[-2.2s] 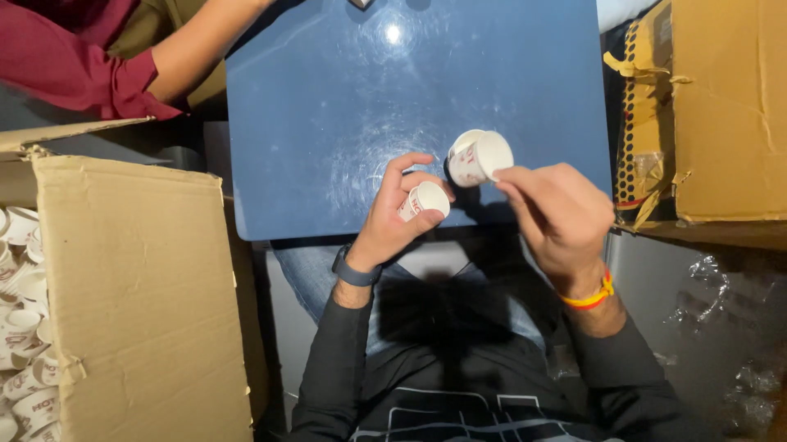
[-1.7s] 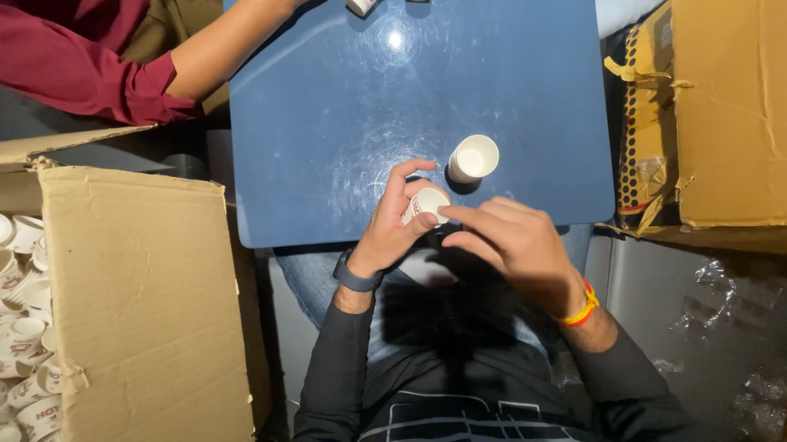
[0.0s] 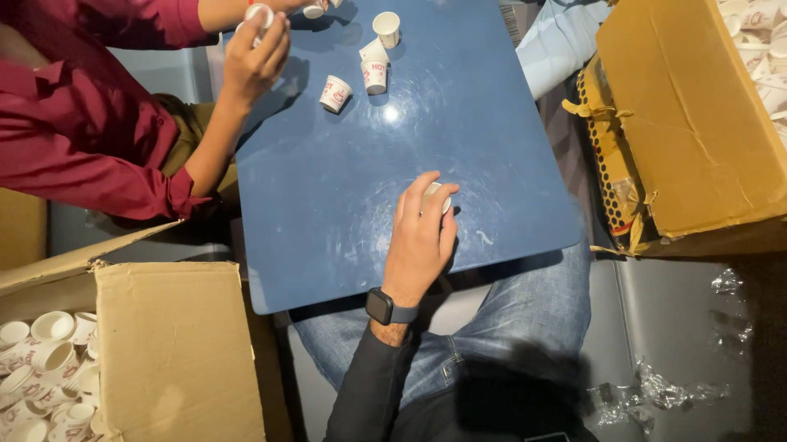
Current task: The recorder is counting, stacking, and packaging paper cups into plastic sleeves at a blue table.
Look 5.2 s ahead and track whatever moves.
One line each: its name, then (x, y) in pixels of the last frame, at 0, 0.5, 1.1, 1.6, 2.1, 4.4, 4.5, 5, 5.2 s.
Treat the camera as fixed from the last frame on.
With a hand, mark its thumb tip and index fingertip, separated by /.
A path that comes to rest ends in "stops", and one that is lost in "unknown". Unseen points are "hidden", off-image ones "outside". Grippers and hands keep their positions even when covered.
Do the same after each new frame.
white paper cup with red print: hidden hidden hidden (463, 324) (459, 275) hidden hidden hidden hidden
small bunch of nested paper cups: hidden hidden hidden hidden hidden hidden hidden (420, 279) (406, 267)
white paper cup with red print: hidden hidden hidden hidden hidden hidden hidden (450, 288) (466, 249)
left hand: (450, 213)/(453, 186) (459, 231)/(414, 183) (465, 333)/(450, 298) (466, 350)/(466, 304) (452, 310)/(408, 254) (392, 250)/(378, 239) (384, 256)/(382, 259) (439, 295)/(437, 260) (418, 281)/(421, 251)

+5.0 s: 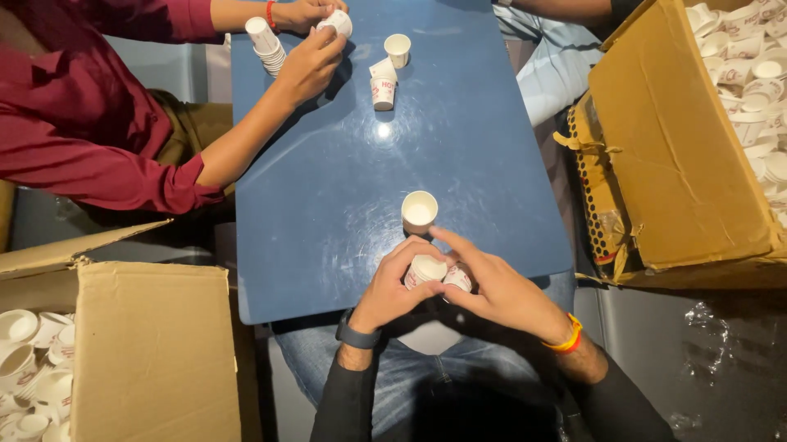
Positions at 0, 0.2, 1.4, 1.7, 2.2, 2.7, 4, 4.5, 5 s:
small bunch of nested paper cups: (424, 273) (411, 261) (396, 263) (392, 263) (396, 256) (385, 259) hidden hidden hidden
white paper cup with red print: (456, 281) (471, 245) hidden hidden hidden hidden hidden hidden hidden
white paper cup with red print: hidden hidden (398, 256) (421, 224) (416, 203) hidden hidden hidden hidden
left hand: (444, 288)/(441, 255) (423, 274)/(425, 246) (408, 271)/(393, 230) (409, 269)/(389, 231) (402, 267)/(396, 237) (386, 269)/(394, 236) (438, 209)/(415, 175) (407, 245)/(358, 205) (398, 246)/(375, 222)
right hand: (440, 291)/(431, 237) (461, 269)/(475, 207) (410, 283)/(398, 253) (434, 252)/(432, 231) (425, 232)/(419, 212) (424, 262)/(415, 248) unknown

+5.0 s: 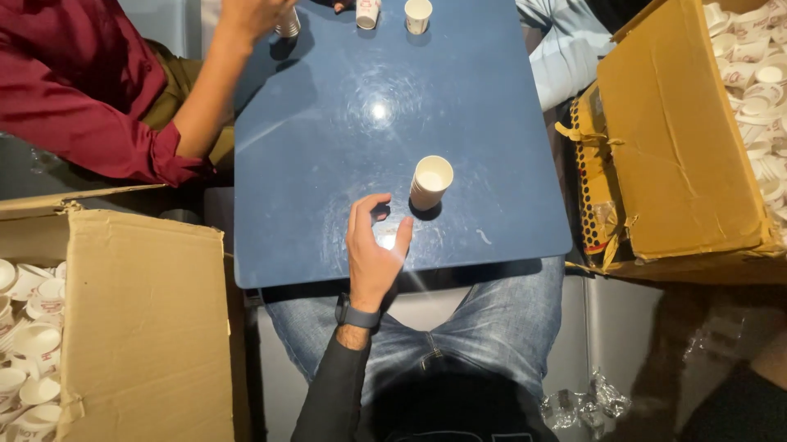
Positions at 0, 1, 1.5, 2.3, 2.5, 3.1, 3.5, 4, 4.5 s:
tall stack of white paper cups: (430, 182) (430, 182) (430, 182) (430, 182) (430, 182) (418, 177) (491, 227) (493, 294) (538, 303)
clear plastic sleeve: hidden hidden (684, 311) (481, 270) (463, 305) (420, 305) (416, 297) (428, 318) (433, 303)
left hand: (409, 222)/(387, 196) (406, 221)/(394, 207) (406, 221)/(395, 210) (466, 314)/(454, 291) (445, 329)/(442, 311) (399, 299)/(379, 291) (410, 287)/(408, 258) (424, 296)/(422, 261) (426, 300)/(432, 282)
right hand: (705, 198)/(718, 186) (679, 258)/(707, 256) (658, 338)/(671, 342) (489, 321)/(488, 310) (489, 346)/(487, 327) (403, 212)/(441, 139) (449, 266)/(530, 173) (449, 311)/(541, 239) (469, 318)/(518, 257)

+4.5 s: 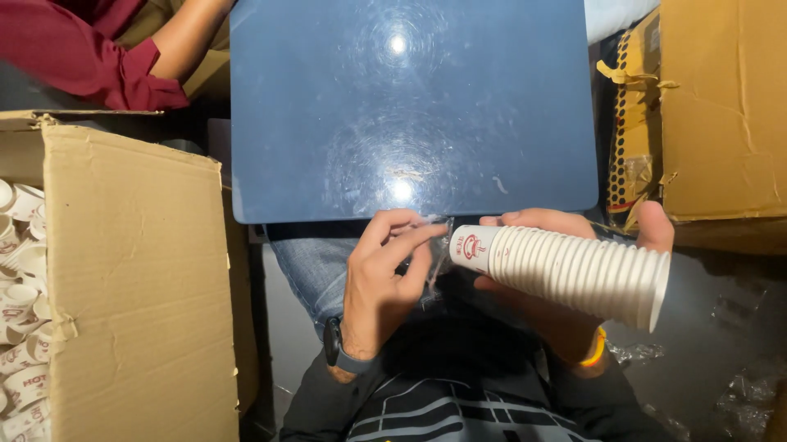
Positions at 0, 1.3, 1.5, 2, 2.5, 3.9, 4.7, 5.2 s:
tall stack of white paper cups: (559, 266) (502, 226) (500, 222) (501, 215) (488, 223) (470, 256) (471, 255) (484, 254)
clear plastic sleeve: (435, 255) (437, 246) (433, 252) (437, 248) (432, 250) (431, 274) (391, 221) (377, 208)
left hand: (427, 251)/(436, 232) (456, 270)/(449, 219) (446, 260)/(443, 207) (464, 277)/(443, 200) (465, 271)/(439, 195) (442, 283)/(460, 240) (461, 276)/(428, 223) (445, 262)/(433, 221)
right hand: (473, 275)/(540, 213) (462, 261)/(522, 174) (459, 258)/(514, 164) (463, 261)/(494, 168) (457, 267)/(475, 192) (486, 293)/(479, 240) (474, 286)/(502, 233) (474, 289)/(501, 232)

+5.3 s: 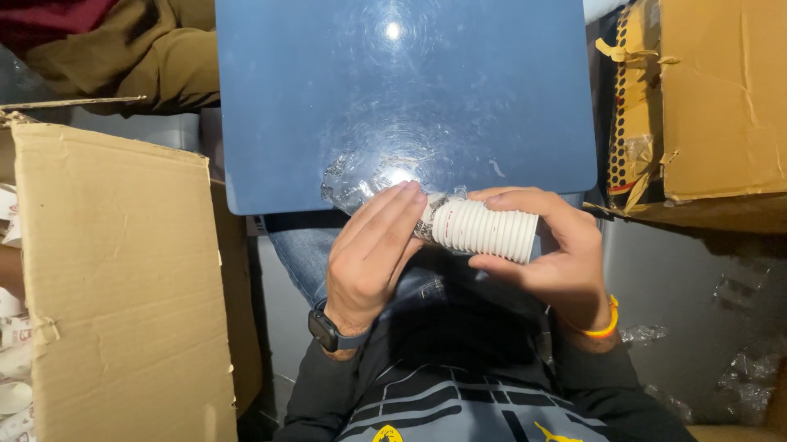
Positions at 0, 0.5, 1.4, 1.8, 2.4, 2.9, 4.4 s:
tall stack of white paper cups: (477, 227) (479, 187) (511, 143) (474, 115) stops
clear plastic sleeve: (363, 184) (358, 174) (372, 184) (401, 209) (410, 235) (444, 244) (443, 274)
left hand: (428, 232)/(422, 193) (430, 204)/(428, 164) (388, 178)/(382, 153) (394, 207)/(386, 185) (411, 237)/(400, 184) (424, 262)/(420, 191) (456, 287)/(434, 247)
right hand: (469, 262)/(492, 205) (457, 211)/(495, 158) (486, 160)/(541, 96) (471, 180)/(521, 69) (445, 266)/(440, 230) (484, 205)/(484, 199) (494, 361)/(488, 334)

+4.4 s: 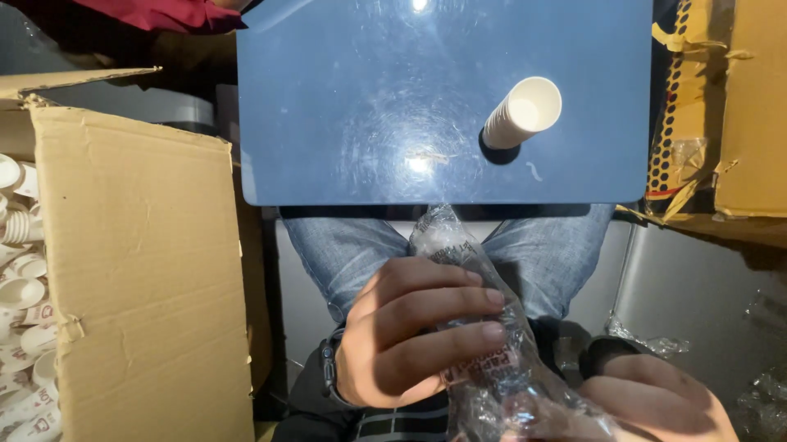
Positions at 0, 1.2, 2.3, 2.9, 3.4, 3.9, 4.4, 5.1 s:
tall stack of white paper cups: (521, 114) (521, 114) (570, 216) (491, 225) (461, 245) (455, 247) (454, 243) (469, 239)
clear plastic sleeve: (486, 325) (451, 291) (443, 237) (444, 255) (458, 257) (464, 262) (476, 254) (480, 250)
left hand: (507, 356)/(492, 319) (473, 319)/(483, 276) (472, 250)/(448, 209) (486, 265)/(461, 214) (487, 271)/(462, 219) (483, 272)/(465, 228) (489, 272)/(466, 226) (480, 271)/(474, 210)
right hand: (529, 417)/(528, 392) (499, 347)/(496, 308) (510, 266)/(685, 171) (460, 290)/(533, 187) (459, 342)/(454, 261) (446, 365)/(457, 264) (458, 309)/(472, 278) (481, 296)/(495, 270)

